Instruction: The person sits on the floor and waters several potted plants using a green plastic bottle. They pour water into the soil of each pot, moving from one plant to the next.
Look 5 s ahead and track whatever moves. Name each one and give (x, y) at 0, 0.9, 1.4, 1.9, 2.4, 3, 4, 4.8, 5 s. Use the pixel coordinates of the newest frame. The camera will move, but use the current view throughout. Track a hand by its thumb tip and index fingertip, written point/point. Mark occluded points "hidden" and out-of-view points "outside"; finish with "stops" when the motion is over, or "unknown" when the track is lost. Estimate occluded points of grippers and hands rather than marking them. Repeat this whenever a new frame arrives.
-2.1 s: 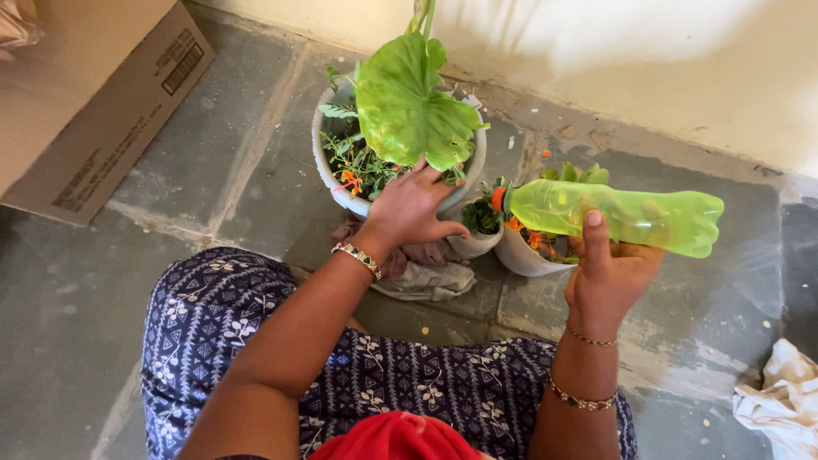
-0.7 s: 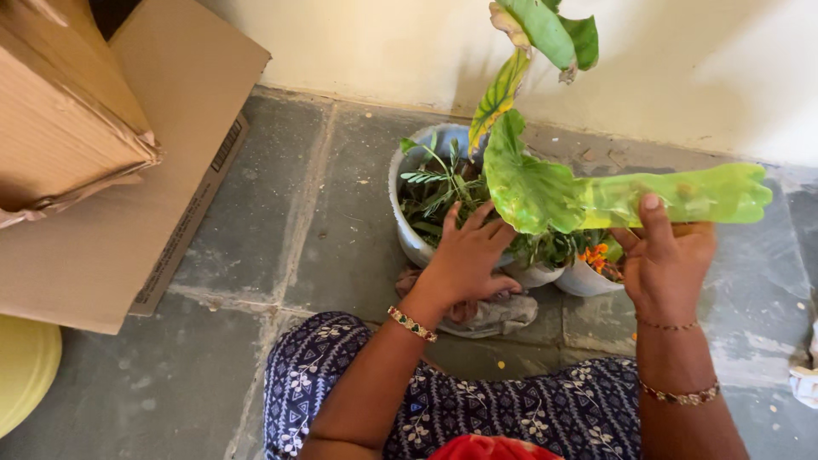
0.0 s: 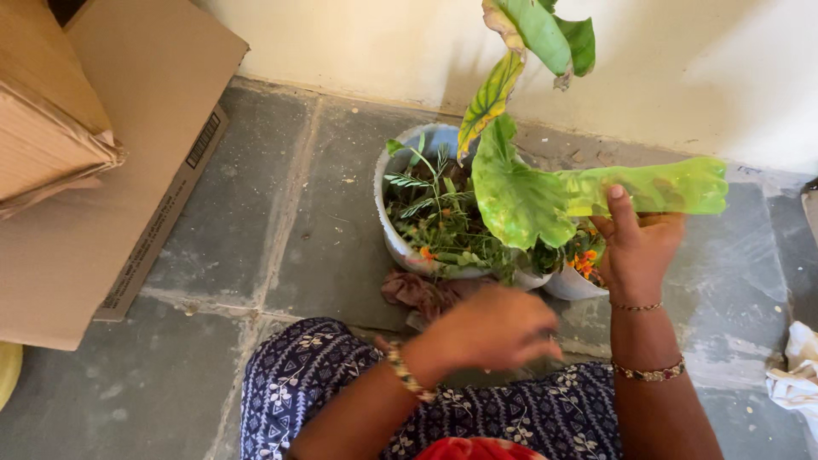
green plastic bottle with orange cap: (620, 190) (608, 196) (609, 200) (686, 244) (718, 250) (719, 246) (720, 249) (618, 244) (611, 239)
left hand: (554, 359)/(540, 336) (476, 310)/(453, 256) (481, 307)/(461, 254) (485, 249)/(488, 236) (500, 203)/(491, 187) (468, 207)/(469, 192) (469, 228)/(473, 212) (438, 274)/(436, 273) (442, 276)/(438, 278)
right hand: (616, 189)/(651, 175) (595, 197)/(632, 182) (597, 202)/(627, 187) (691, 241)/(702, 227) (738, 249)/(731, 236) (753, 254)/(744, 238) (752, 255)/(738, 240) (607, 243)/(623, 221) (597, 237)/(615, 213)

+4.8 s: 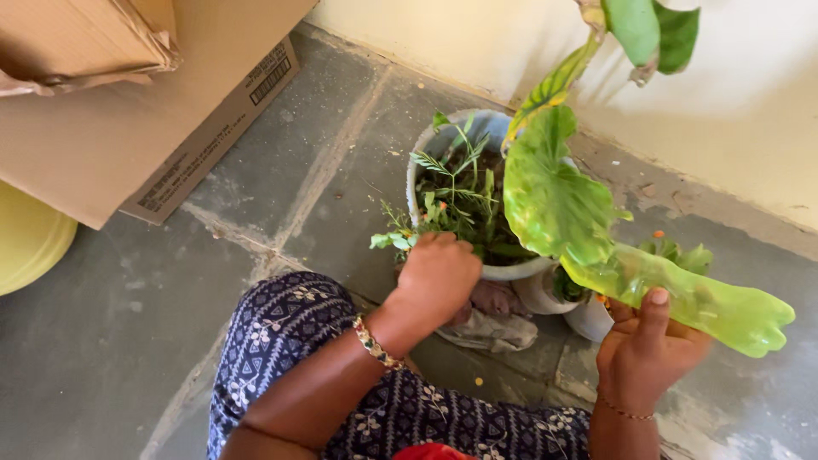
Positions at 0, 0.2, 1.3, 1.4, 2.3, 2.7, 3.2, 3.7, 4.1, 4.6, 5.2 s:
green plastic bottle with orange cap: (672, 294) (665, 286) (781, 316) (794, 326) (809, 342) (804, 340) (717, 308) (647, 281) (689, 267) (664, 260) (766, 311)
left hand: (461, 272)/(460, 270) (465, 275)/(461, 276) (438, 280)/(452, 250) (431, 275)/(436, 263) (401, 261)/(409, 250) (479, 263)/(502, 244) (432, 215)/(450, 197) (460, 206)/(472, 198) (444, 224)/(472, 192) (449, 226)/(469, 196) (462, 226)/(472, 195)
right hand: (658, 288)/(686, 270) (649, 279)/(679, 259) outside/(784, 302) outside/(804, 312) outside outside (741, 318)/(726, 291) (659, 288)/(678, 266) (707, 269)/(696, 250) (663, 262)/(678, 243) (804, 328)/(773, 295)

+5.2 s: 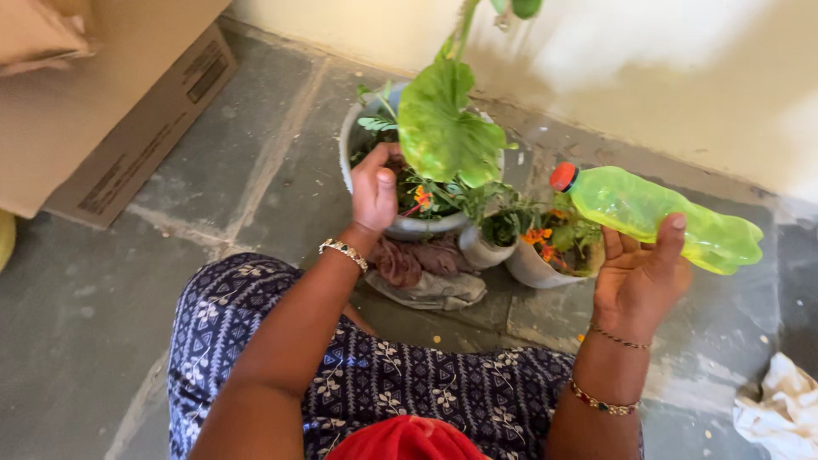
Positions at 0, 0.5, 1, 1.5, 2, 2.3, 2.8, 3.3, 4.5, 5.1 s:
green plastic bottle with orange cap: (658, 215) (667, 244) (615, 235) (638, 235) (730, 256) (754, 267) (751, 266) (758, 269) (712, 252) (693, 246)
right hand: (683, 220)/(666, 203) (668, 241)/(692, 231) (613, 237)/(645, 224) (664, 240)/(651, 226) (770, 271)/(744, 247) (788, 276)/(763, 256) (768, 262)/(768, 258) (776, 266)/(776, 262) (732, 250)/(724, 243) (700, 240)/(720, 240)

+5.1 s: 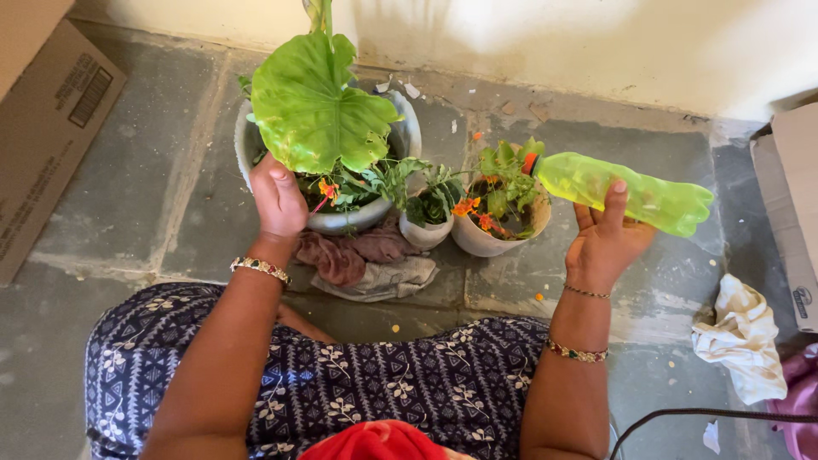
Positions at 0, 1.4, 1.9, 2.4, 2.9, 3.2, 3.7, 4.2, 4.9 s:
green plastic bottle with orange cap: (617, 192) (565, 192) (556, 195) (549, 191) (564, 185) (588, 187) (529, 171) (476, 148) (477, 154)
left hand: (278, 167)/(301, 142) (298, 167)/(301, 174) (297, 167)/(302, 171) (294, 168)/(304, 170) (290, 173)/(309, 162) (293, 175)/(312, 160) (277, 204)/(306, 151) (260, 191)/(302, 151) (262, 191)/(304, 153)
right hand: (622, 185)/(643, 181) (561, 192)/(591, 176) (547, 196)/(582, 175) (564, 190)/(558, 176) (598, 189)/(574, 167) (628, 195)/(597, 168) (552, 171)/(536, 157) (464, 145)/(493, 132) (469, 154)/(488, 140)

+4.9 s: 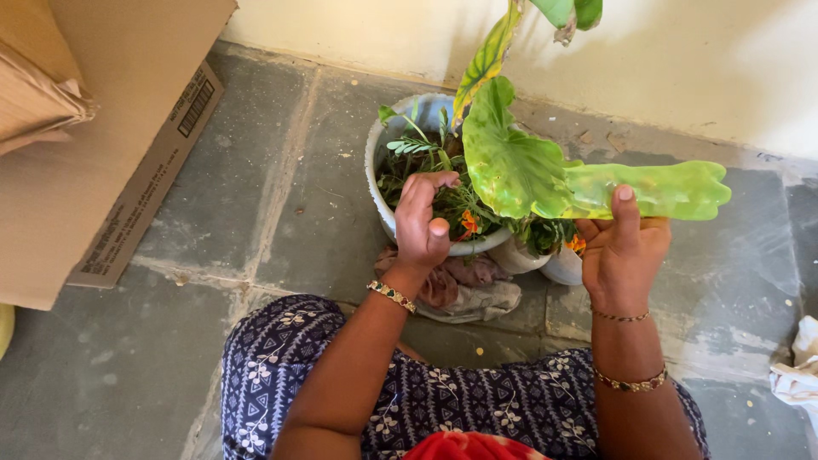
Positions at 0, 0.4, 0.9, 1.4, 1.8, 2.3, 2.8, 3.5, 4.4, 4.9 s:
green plastic bottle with orange cap: (628, 190) (653, 206) (712, 234) (711, 234) (704, 230) (783, 233) (778, 247) (744, 236) (756, 242) (750, 232)
left hand: (441, 220)/(450, 179) (447, 219)/(453, 179) (439, 232)/(441, 176) (437, 234)/(436, 168) (441, 234)/(439, 169) (438, 233)/(435, 167) (436, 230)/(439, 173) (430, 232)/(432, 181) stops
right hand: (628, 192)/(633, 176) (682, 203)/(658, 190) (745, 235)/(721, 217) (726, 238)/(724, 221) (748, 232)/(716, 218) outside/(803, 219) outside/(787, 235) (764, 236)/(762, 232) (781, 240)/(766, 235) (767, 230)/(763, 227)

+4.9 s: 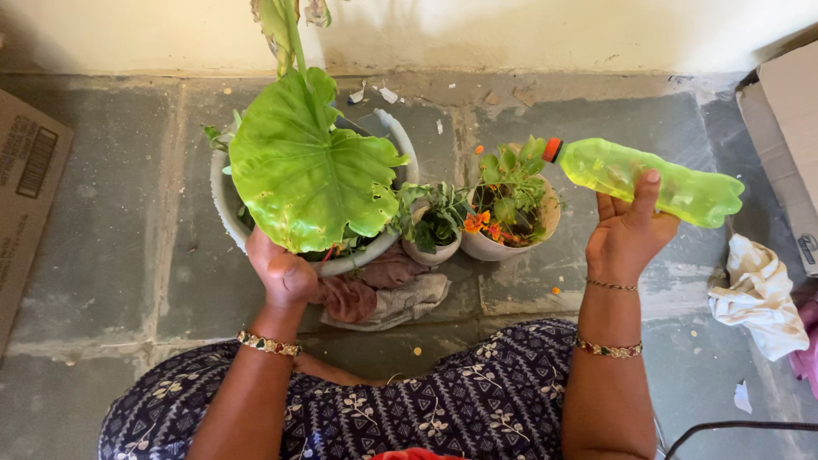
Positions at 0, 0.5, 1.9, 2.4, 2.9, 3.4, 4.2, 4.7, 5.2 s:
green plastic bottle with orange cap: (644, 179) (640, 178) (628, 178) (668, 192) (663, 195) (655, 192) (600, 207) (573, 209) (566, 206)
left hand: (276, 265)/(292, 196) (276, 265)/(293, 196) (274, 268)/(289, 190) (275, 266)/(292, 191) (275, 268)/(287, 190) (274, 266)/(288, 186) (274, 269)/(296, 214) stops
right hand: (656, 175)/(658, 170) (648, 172)/(664, 168) (648, 173)/(640, 163) (695, 190)/(683, 175) (685, 191)/(679, 183) (697, 197)/(668, 176) (617, 209)/(619, 183) (582, 213)/(594, 189) (596, 206)/(577, 189)

